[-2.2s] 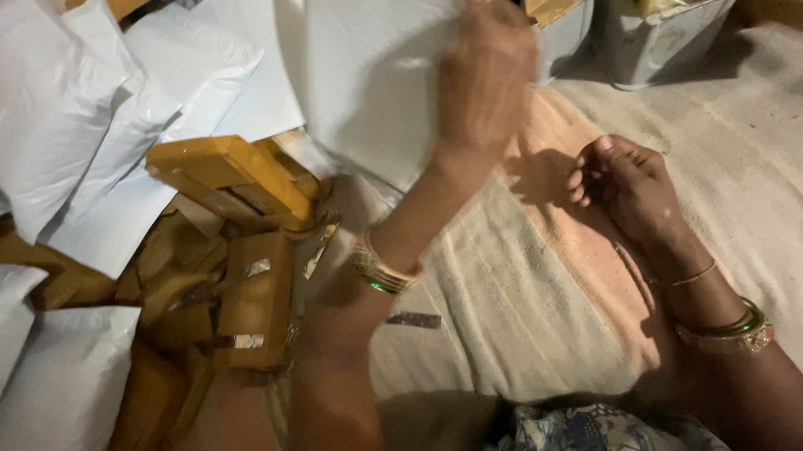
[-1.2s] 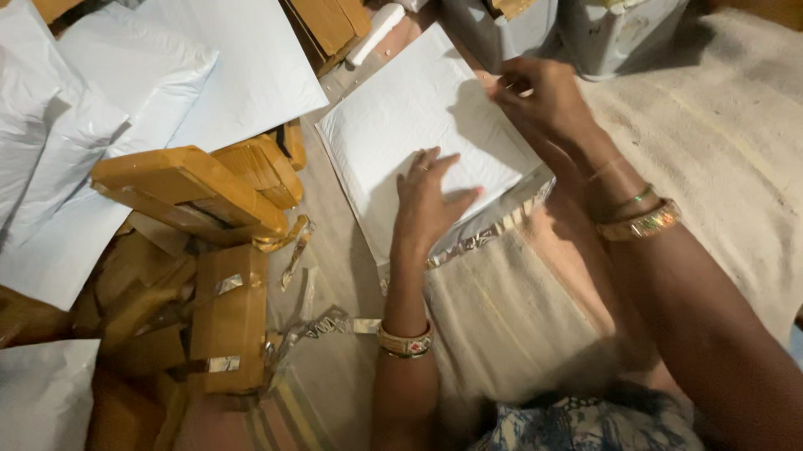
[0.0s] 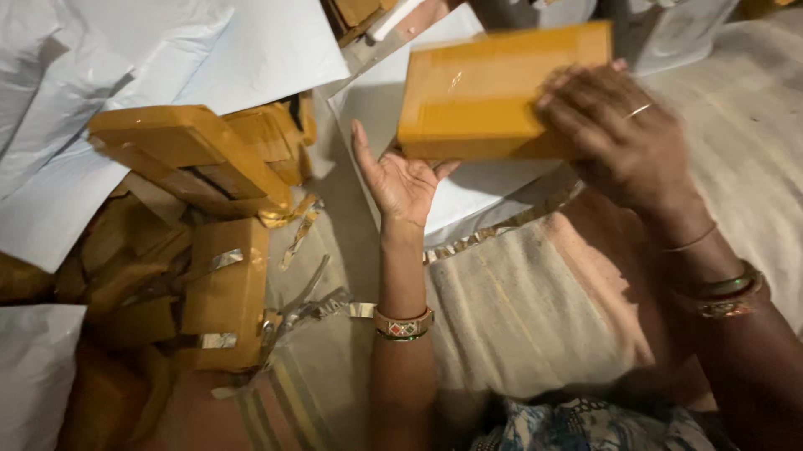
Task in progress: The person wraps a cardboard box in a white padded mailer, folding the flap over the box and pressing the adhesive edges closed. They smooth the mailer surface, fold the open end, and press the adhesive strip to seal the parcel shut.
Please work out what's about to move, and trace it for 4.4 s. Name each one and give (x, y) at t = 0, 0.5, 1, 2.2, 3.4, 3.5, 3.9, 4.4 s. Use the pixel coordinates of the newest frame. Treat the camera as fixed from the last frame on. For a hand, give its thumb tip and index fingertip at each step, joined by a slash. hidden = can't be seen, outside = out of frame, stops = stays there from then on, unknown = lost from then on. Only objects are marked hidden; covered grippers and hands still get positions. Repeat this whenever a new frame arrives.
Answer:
white padded mailer: (449, 144) (449, 144) (449, 144) (449, 144) (437, 130) (438, 126) (439, 126) (423, 146)
cardboard box wrapped in yellow tape: (504, 94) (485, 120) (485, 122) (468, 148) (588, 228) (587, 238) (636, 202) (615, 179)
silver adhesive liner strip: (502, 227) (502, 227) (502, 227) (502, 227) (445, 248) (441, 250) (494, 225) (498, 232)
left hand: (367, 130)/(418, 112) (419, 139)/(422, 134) (426, 138)/(427, 131) (435, 133)/(428, 116) (422, 187)/(443, 175) (428, 187)/(443, 179) (483, 165)/(472, 170) (471, 160)/(481, 145)
right hand: (559, 135)/(553, 94) (442, 209)/(442, 122) (503, 148)/(524, 80) (464, 187)/(465, 107) (680, 233)/(683, 170) (676, 234)/(673, 178) (722, 219)/(731, 176) (699, 239)/(727, 206)

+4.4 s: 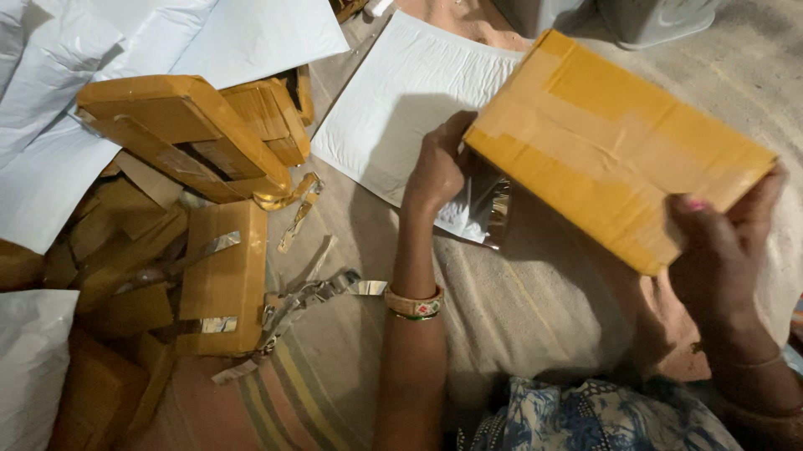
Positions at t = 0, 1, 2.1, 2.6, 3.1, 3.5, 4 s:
white padded mailer: (424, 123) (450, 121) (441, 123) (441, 116) (433, 113) (492, 115) (480, 124)
cardboard box wrapped in yellow tape: (617, 150) (549, 148) hidden hidden hidden hidden hidden
silver adhesive liner strip: (501, 207) (514, 239) (505, 206) (500, 207) (511, 168) (563, 195) (514, 236)
left hand: (473, 135)/(483, 120) (526, 136)/(527, 96) (507, 132)/(505, 102) (497, 129)/(498, 100) (498, 126)/(497, 96) (526, 164)/(542, 138) (466, 236)/(469, 202)
right hand: (701, 206)/(729, 173) (542, 175)/(572, 116) (494, 127)/(488, 122) (495, 122)/(494, 109) (552, 84)/(560, 32) (637, 144)/(642, 113) (613, 197)/(606, 182)

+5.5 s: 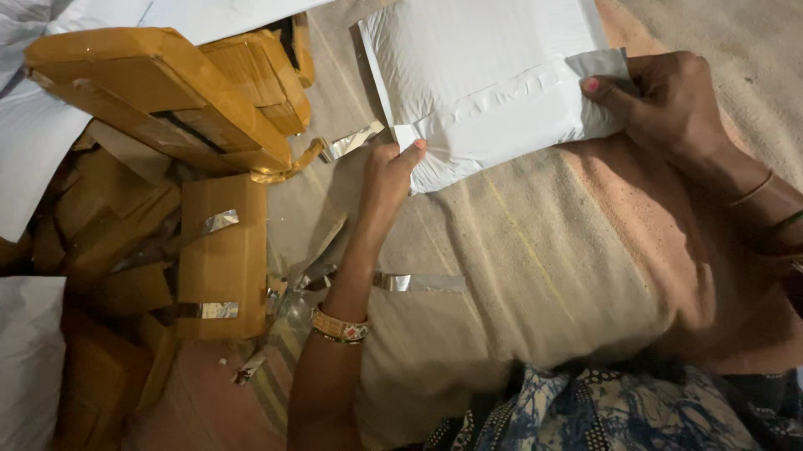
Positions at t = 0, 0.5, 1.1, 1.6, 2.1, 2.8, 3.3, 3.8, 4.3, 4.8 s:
white padded mailer: (489, 81) (471, 79) (485, 80) (480, 68) (481, 63) (472, 73) (481, 79) (491, 82) (493, 74) (490, 81)
silver adhesive liner strip: hidden hidden (536, 178) (507, 171) (516, 186) (478, 200) (451, 221) (314, 279) (314, 262) (314, 262)
left hand: (423, 142)/(416, 167) (402, 157)/(396, 179) (367, 151)/(377, 180) (403, 179)/(381, 152) (484, 147)/(478, 140) (603, 151)/(601, 140) (403, 279)/(399, 274) (256, 316)/(233, 345) (371, 167)/(407, 131) (425, 167)/(466, 155)
right hand: (592, 84)/(598, 79) (576, 81)/(563, 84) (665, 31)/(640, 68) (586, 105)/(603, 56) (599, 99)/(609, 51) (609, 103)/(602, 57) (607, 106)/(611, 68) (633, 97)/(628, 84) (632, 97)/(607, 44) (632, 145)/(544, 101)

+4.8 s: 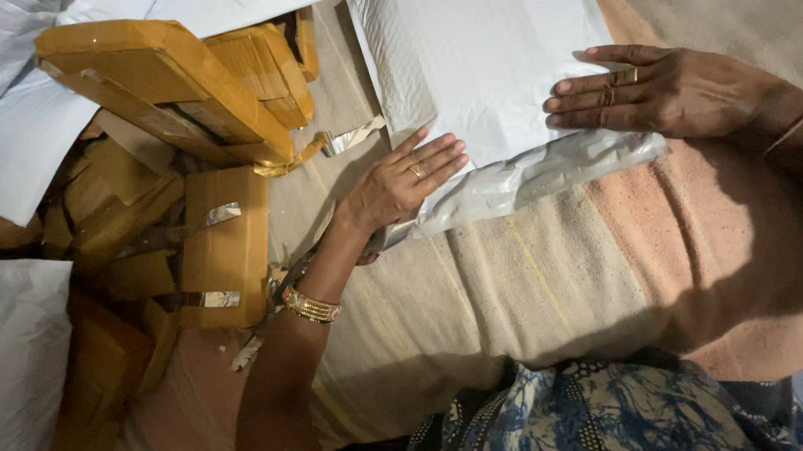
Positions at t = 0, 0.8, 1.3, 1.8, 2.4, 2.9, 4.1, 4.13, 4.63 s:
white padded mailer: (492, 81) (477, 65) (481, 70) (483, 85) (485, 76) (487, 85) (485, 82) (486, 82) (491, 85)
left hand: (426, 166)/(466, 155) (410, 139)/(397, 171) (413, 143)/(404, 166) (448, 213)/(439, 194) (401, 160)/(401, 164) (405, 146)/(395, 181) (407, 136)/(404, 154) (407, 137)/(408, 158) (384, 135)/(371, 129)
right hand: (631, 152)/(545, 103) (598, 56)/(595, 59) (606, 97)/(597, 83) (617, 124)/(600, 108) (613, 72)/(591, 76) (583, 57)/(585, 64) (604, 36)/(604, 34) (605, 36)/(605, 33) (613, 43)/(624, 44)

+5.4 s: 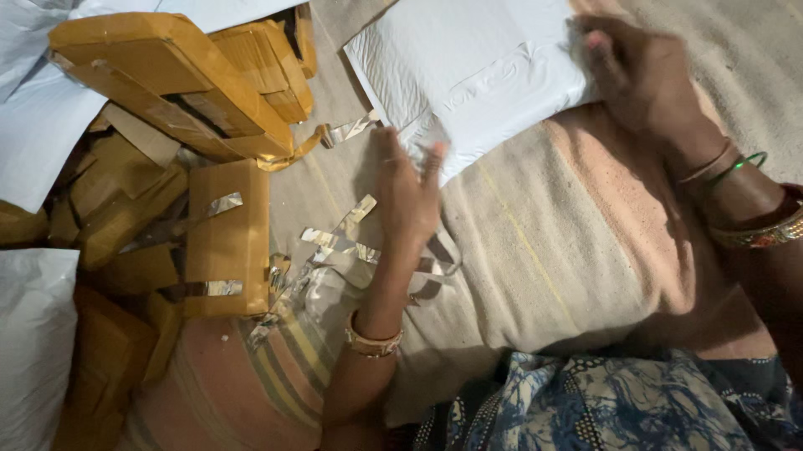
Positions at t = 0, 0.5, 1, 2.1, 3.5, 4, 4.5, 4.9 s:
white padded mailer: (470, 69) (471, 74) (477, 78) (492, 73) (475, 69) stops
left hand: (436, 146)/(384, 130) (401, 139)/(403, 157) (426, 158)/(428, 179) (452, 187)/(448, 199) (587, 100)/(566, 44) (591, 98)/(550, 55) (590, 98)/(556, 44) (590, 101)/(554, 45)
right hand: (590, 40)/(583, 27) (557, 32)/(563, 39) (559, 60)/(562, 24) (428, 169)/(429, 163) (593, 9)/(574, 25) (540, 49)/(553, 64) (576, 41)/(568, 53) (557, 57)/(560, 66)

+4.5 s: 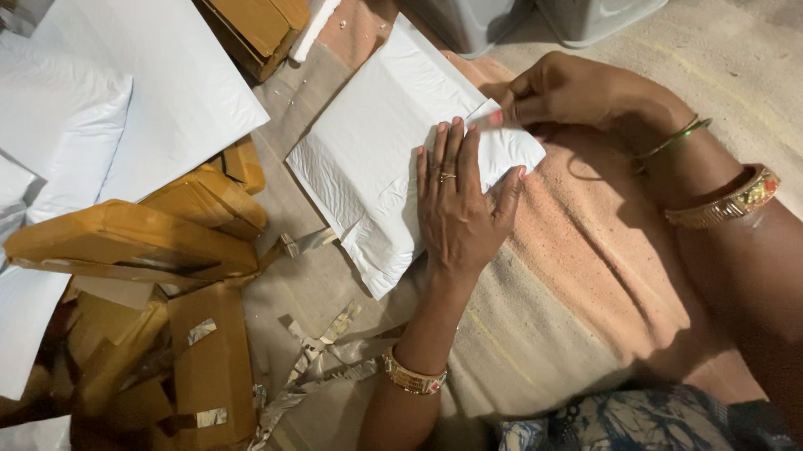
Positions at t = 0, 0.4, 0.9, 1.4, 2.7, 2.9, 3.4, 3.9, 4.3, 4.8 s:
white padded mailer: (408, 153) (406, 154) (406, 152) (407, 154) (409, 142) (415, 137) (416, 136) (412, 143) (413, 148) (417, 150)
left hand: (519, 170)/(471, 127) (521, 170)/(472, 125) (506, 162)/(459, 120) (501, 164)/(462, 125) (362, 229)/(355, 228) (380, 222)/(376, 218) (354, 200)/(372, 239) (404, 243)/(413, 246) (413, 258)/(414, 258) (375, 245)/(382, 256)
right hand: (493, 116)/(494, 120) (483, 127)/(491, 131) (499, 95)/(488, 81) (497, 126)/(497, 118) (486, 86)/(506, 96) (489, 86)/(500, 87) (499, 62)/(524, 90) (501, 93)/(532, 105) (499, 73)/(527, 92) (515, 65)/(532, 65)

